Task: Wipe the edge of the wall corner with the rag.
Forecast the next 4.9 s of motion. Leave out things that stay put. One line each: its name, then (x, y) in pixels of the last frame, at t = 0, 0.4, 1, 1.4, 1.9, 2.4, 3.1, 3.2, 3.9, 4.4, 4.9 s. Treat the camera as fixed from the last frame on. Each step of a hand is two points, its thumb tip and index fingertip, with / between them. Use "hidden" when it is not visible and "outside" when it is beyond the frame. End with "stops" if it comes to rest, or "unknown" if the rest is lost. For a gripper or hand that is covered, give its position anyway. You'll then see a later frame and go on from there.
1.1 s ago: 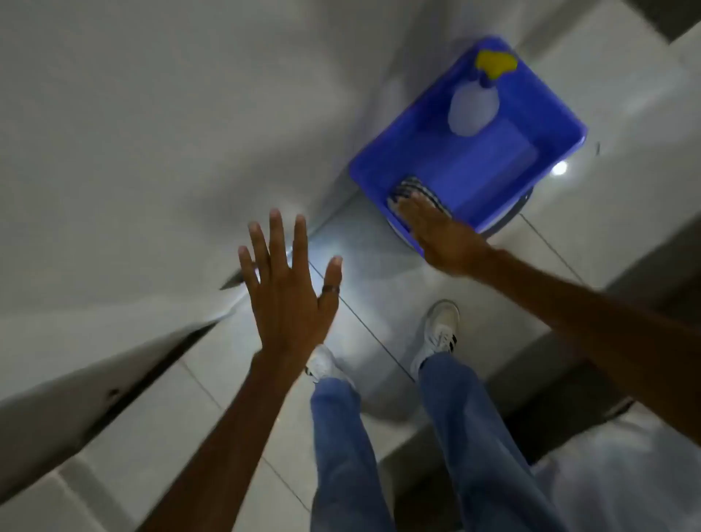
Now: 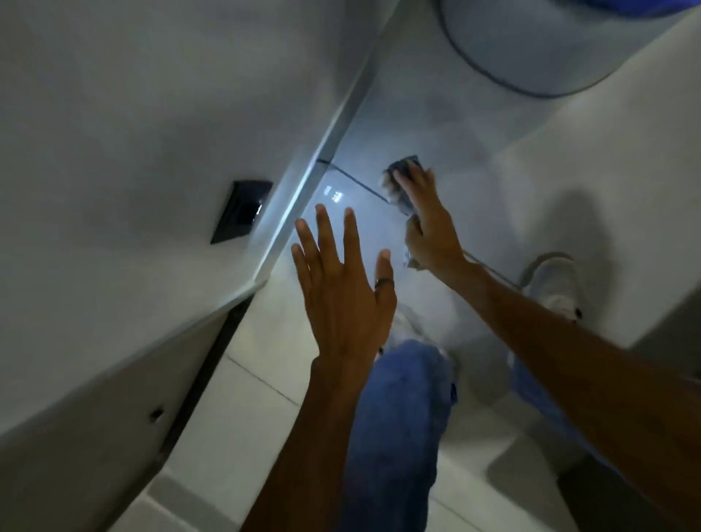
checkered rag: (402, 195) (400, 100) (322, 177) (387, 49) (385, 51) (325, 167) (283, 249) (278, 260) (279, 260) (343, 129) (352, 99)
left hand: (381, 248)/(339, 206) (329, 123)/(308, 56) (315, 129)/(312, 70) (316, 137)/(306, 74) (323, 130)/(312, 70) (320, 153)/(307, 98) (265, 218)/(242, 178) (274, 209)/(251, 168) (299, 161)/(287, 107) (298, 162)/(283, 109) (305, 153)/(293, 101)
right hand: (416, 223)/(401, 179) (403, 115)/(409, 70) (306, 179)/(332, 149) (380, 38)/(404, 20) (380, 39)/(404, 20) (311, 167)/(333, 135) (261, 267)/(290, 230) (261, 280)/(284, 242) (264, 278)/(271, 244) (343, 121)/(356, 101) (336, 105)/(356, 67)

